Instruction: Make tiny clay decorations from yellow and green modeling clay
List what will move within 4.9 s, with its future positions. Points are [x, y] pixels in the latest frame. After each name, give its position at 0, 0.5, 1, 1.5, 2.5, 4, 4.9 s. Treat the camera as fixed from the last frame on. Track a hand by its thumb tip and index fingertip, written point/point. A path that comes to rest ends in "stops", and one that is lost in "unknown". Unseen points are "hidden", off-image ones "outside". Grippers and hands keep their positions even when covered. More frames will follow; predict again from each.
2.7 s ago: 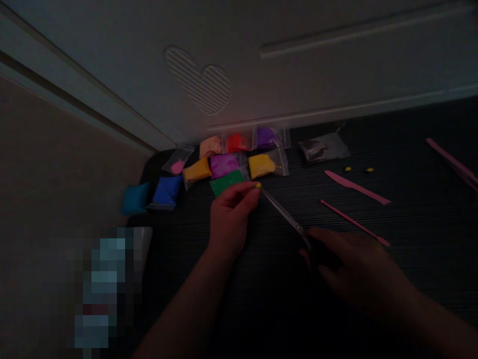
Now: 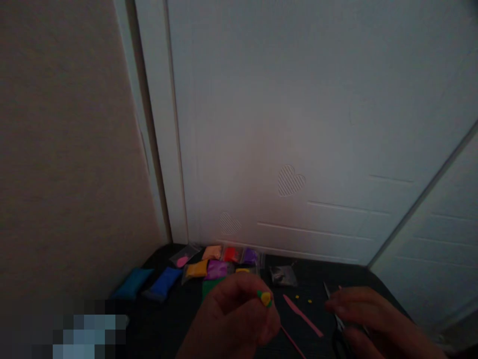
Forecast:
tiny yellow and green clay piece: [265, 298] [316, 316] [317, 315] [316, 311] [316, 311] [308, 305] [311, 305]
left hand: [268, 299]/[264, 295] [313, 319]/[309, 314] [317, 317]/[314, 309] [305, 322]/[313, 309] [304, 317]/[315, 310] [303, 308]/[310, 304] [302, 311]/[310, 304]

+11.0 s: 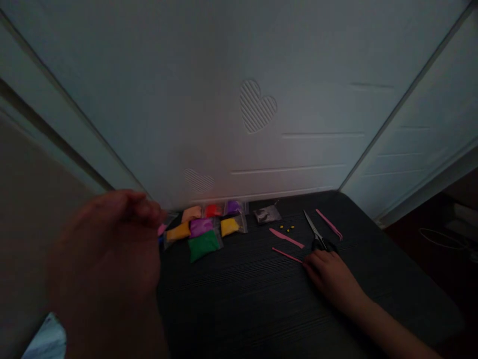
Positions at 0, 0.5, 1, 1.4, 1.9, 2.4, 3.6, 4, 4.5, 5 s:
thin pink sculpting stick: [291, 257] [302, 256] [313, 255] [323, 254] [321, 254] hidden hidden hidden hidden hidden
bag of yellow clay: [231, 226] [231, 226] [231, 226] [231, 226] [231, 226] [231, 226] [223, 218] [237, 234] [236, 209] [241, 208]

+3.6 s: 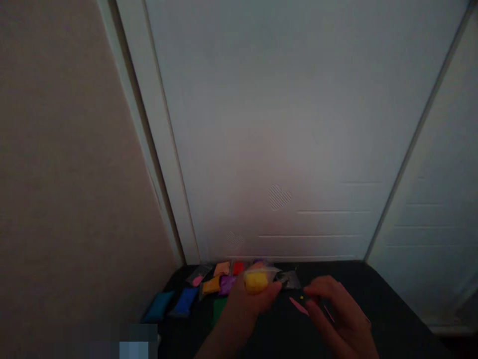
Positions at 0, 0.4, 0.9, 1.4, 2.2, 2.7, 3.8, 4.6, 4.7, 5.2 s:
bag of yellow clay: [258, 279] [267, 291] [265, 273] [268, 273] [269, 281] [265, 281] [259, 285] [257, 288] stops
left hand: [278, 281]/[269, 281] [288, 301]/[282, 294] [267, 278]/[271, 273] [264, 276]/[265, 289] [269, 284]/[272, 282] [271, 283]/[273, 289] [260, 291]/[264, 280] [258, 292]/[260, 280] [259, 293]/[264, 285] [261, 294]/[269, 286]
right hand: [310, 306]/[306, 295] [282, 287]/[276, 287] [280, 264]/[278, 271] [290, 261]/[285, 255] [278, 276]/[276, 283] [272, 283]/[268, 280] [282, 283]/[277, 283] [280, 289]/[274, 289] [280, 287]/[274, 287] [278, 285]/[274, 289]

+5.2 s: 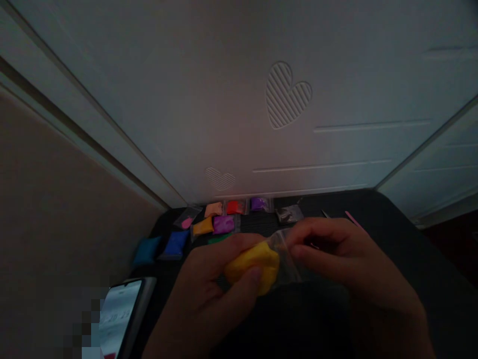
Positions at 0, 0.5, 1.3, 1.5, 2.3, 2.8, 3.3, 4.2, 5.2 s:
bag of yellow clay: [259, 266] [263, 214] [261, 222] [261, 227] [261, 210] [267, 218] [266, 215] [268, 230] [264, 235]
left hand: [263, 269]/[277, 255] [263, 248]/[259, 231] [264, 247]/[268, 260] [268, 253]/[270, 268] [265, 254]/[279, 257] [267, 259]/[274, 268] [266, 247]/[271, 257] [276, 252]/[271, 207] [272, 251]/[268, 214]
right hand: [294, 252]/[285, 256] [286, 232]/[280, 234] [276, 242]/[273, 250] [277, 248]/[278, 254] [281, 250]/[269, 245] [281, 255]/[274, 257] [276, 246]/[273, 248] [284, 231]/[280, 233] [289, 233]/[284, 235]

